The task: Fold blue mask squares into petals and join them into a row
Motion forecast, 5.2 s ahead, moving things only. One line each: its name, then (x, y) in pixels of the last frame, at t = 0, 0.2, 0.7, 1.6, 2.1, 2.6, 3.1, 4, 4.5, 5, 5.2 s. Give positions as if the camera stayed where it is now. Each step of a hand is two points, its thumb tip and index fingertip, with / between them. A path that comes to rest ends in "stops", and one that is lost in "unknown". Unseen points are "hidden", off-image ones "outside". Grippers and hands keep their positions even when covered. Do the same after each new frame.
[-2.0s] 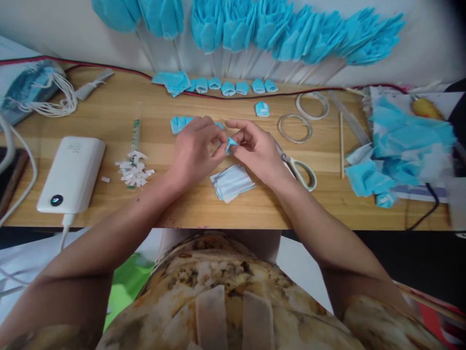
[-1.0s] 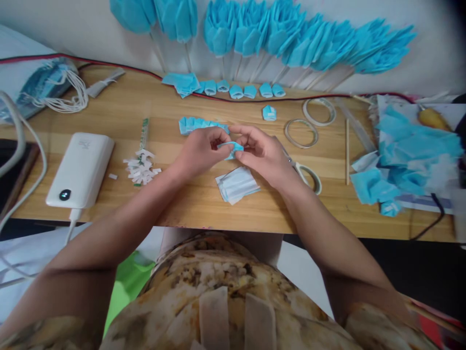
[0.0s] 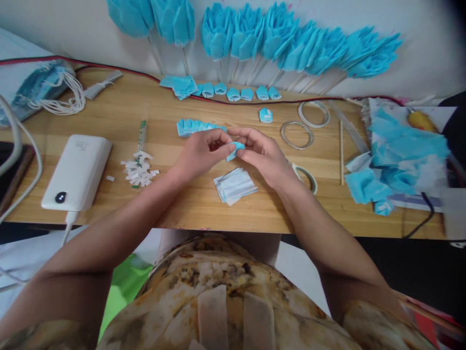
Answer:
folded blue mask petal: (235, 150) (236, 150) (236, 149) (231, 146) (236, 140) (232, 134) (234, 137) (233, 139) (231, 128) stops
left hand: (239, 147)/(228, 151) (241, 145)/(229, 152) (242, 146)/(229, 154) (233, 143)/(224, 149) (234, 131)/(226, 147) (226, 141)/(218, 148) (231, 145)/(220, 153) (228, 145)/(215, 155) (224, 137)/(215, 149) (228, 137)/(214, 145) (230, 139)/(216, 146)
right hand: (231, 151)/(226, 134) (231, 152)/(227, 134) (232, 152)/(228, 135) (238, 141)/(238, 145) (248, 135)/(247, 142) (245, 134)/(241, 136) (243, 137)/(242, 141) (252, 123)/(247, 134) (265, 118)/(265, 126) (242, 125)/(243, 130) (242, 125)/(241, 132)

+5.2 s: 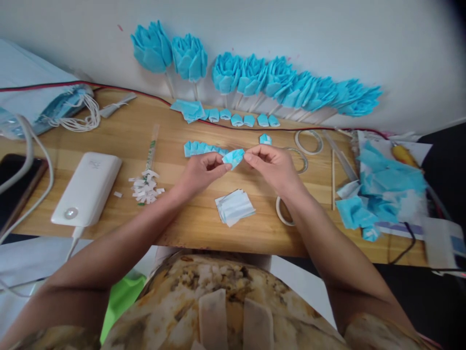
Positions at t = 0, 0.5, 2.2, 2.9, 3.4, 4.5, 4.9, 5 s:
folded blue mask petal: (234, 157) (255, 152) (232, 161) (231, 163) (232, 163) (229, 159) (236, 164) (240, 166)
row of joined blue petals: (201, 148) (201, 148) (201, 148) (201, 148) (201, 148) (210, 155) (215, 157) (218, 157)
left hand: (233, 167)/(220, 172) (214, 156)/(220, 156) (217, 169)/(221, 174) (216, 170)/(221, 172) (216, 170)/(221, 174) (198, 145)/(196, 146) (204, 145)/(203, 147) (207, 146)/(204, 149)
right hand: (244, 155)/(243, 160) (262, 146)/(264, 151) (240, 156)/(239, 161) (243, 159)/(226, 158) (244, 158)/(228, 155) (229, 152)/(226, 153) (233, 156)/(232, 151) (236, 158)/(236, 150)

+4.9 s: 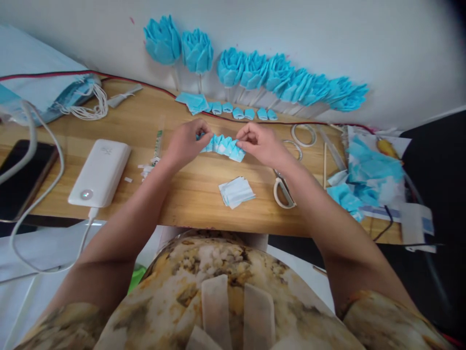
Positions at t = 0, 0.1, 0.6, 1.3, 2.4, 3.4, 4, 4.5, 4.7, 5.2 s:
folded blue mask petal: (238, 153) (242, 154) (247, 169) (244, 171) (242, 174) (247, 172) (247, 172) (247, 172) (246, 171) (247, 152)
row of joined blue petals: (220, 145) (223, 145) (232, 162) (228, 160) (225, 161) (228, 161) (228, 161) (228, 161) (229, 160) (228, 144)
left hand: (209, 135)/(207, 137) (212, 136)/(209, 138) (220, 147)/(226, 138) (219, 171)/(225, 175) (214, 168)/(218, 174) (203, 166)/(205, 178) (234, 174)/(237, 177) (231, 175)/(232, 182) (232, 176)/(233, 182) (233, 170)/(240, 171)
right hand: (236, 145)/(235, 140) (239, 146)/(238, 139) (252, 155)/(244, 152) (243, 154)/(228, 145) (227, 151)/(213, 145) (224, 139)/(210, 131) (259, 158)/(248, 148) (254, 155)/(245, 154) (247, 162)/(243, 165) (247, 143)/(240, 145)

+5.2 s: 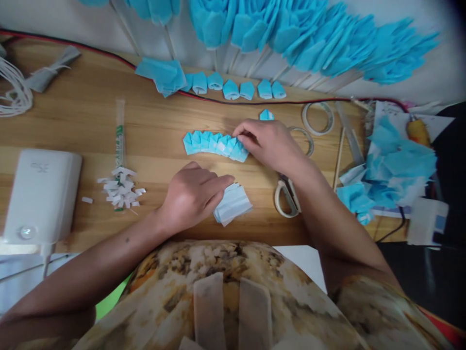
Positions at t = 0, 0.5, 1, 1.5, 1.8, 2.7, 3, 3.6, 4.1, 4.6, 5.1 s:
row of joined blue petals: (216, 144) (177, 179) stops
folded blue mask petal with tape tabs: (267, 115) (267, 115) (262, 120) (252, 166) (247, 171) (209, 159) (209, 164) (206, 165) stops
left hand: (222, 184)/(231, 182) (223, 183)/(231, 183) (219, 177)/(230, 178) (249, 177)/(241, 180) (249, 174)/(240, 175) (193, 163)/(194, 166) (205, 177)/(205, 180) (196, 179)/(201, 188) (198, 179)/(201, 182) (197, 181)/(203, 181) (194, 181)/(198, 188)
right hand: (242, 138)/(232, 140) (283, 113)/(281, 123) (265, 118)/(268, 117) (252, 171)/(255, 143) (250, 174)/(252, 143) (219, 171)/(222, 175) (214, 179)/(217, 184) (214, 182)/(212, 191) (210, 184)/(211, 194) (210, 185)/(211, 193) (210, 183)/(209, 190)

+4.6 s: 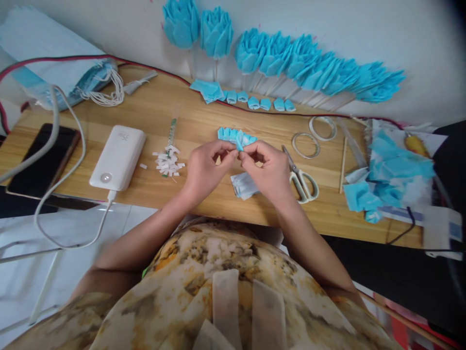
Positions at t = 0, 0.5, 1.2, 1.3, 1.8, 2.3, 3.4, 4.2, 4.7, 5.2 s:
folded blue mask petal with tape tabs: (240, 143) (239, 144) (239, 138) (240, 134) (228, 134) (232, 138) (228, 143) (236, 138) stops
small white tape backing strip: hidden hidden (232, 146) (224, 145) (162, 149) hidden hidden hidden hidden hidden
small white tape backing strip: hidden hidden hidden hidden (223, 135) (226, 140) (223, 146) (232, 142) hidden hidden
left hand: (232, 153)/(235, 154) (229, 153)/(232, 159) (224, 149)/(227, 155) (215, 149)/(217, 154) (165, 147)/(163, 152) (166, 144)/(171, 141) (218, 140)/(214, 144) (228, 142)/(222, 152) (230, 147)/(231, 150) (229, 150)/(232, 152)
right hand: (242, 155)/(242, 161) (242, 155)/(240, 160) (242, 144)/(245, 149) (246, 141)/(249, 146) (233, 138)/(237, 143) (237, 142)/(239, 147) (234, 146)/(236, 152) (233, 145)/(244, 154) (232, 147)/(246, 155) (234, 151)/(249, 156)

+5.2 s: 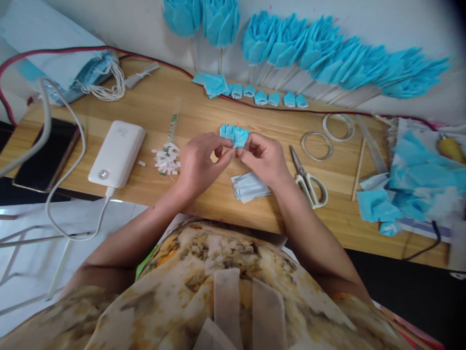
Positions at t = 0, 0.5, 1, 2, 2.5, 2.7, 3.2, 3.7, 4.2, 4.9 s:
small white tape backing strip: hidden hidden hidden (234, 152) (230, 145) (231, 145) (232, 147) hidden hidden (195, 138)
left hand: (229, 150)/(232, 152) (229, 151)/(230, 156) (226, 150)/(228, 156) (233, 150)/(226, 159) (226, 142)/(220, 155) (226, 142)/(221, 155) (230, 149)/(231, 151) (228, 151)/(231, 156) (229, 151)/(228, 156) (189, 137)/(188, 145)
right hand: (235, 151)/(250, 157) (234, 152)/(250, 158) (235, 152)/(250, 158) (234, 152)/(246, 157) (230, 151)/(241, 156) (230, 149)/(244, 157) (233, 151)/(246, 157) (233, 153)/(245, 158) (232, 154)/(245, 159) (235, 151)/(247, 156)

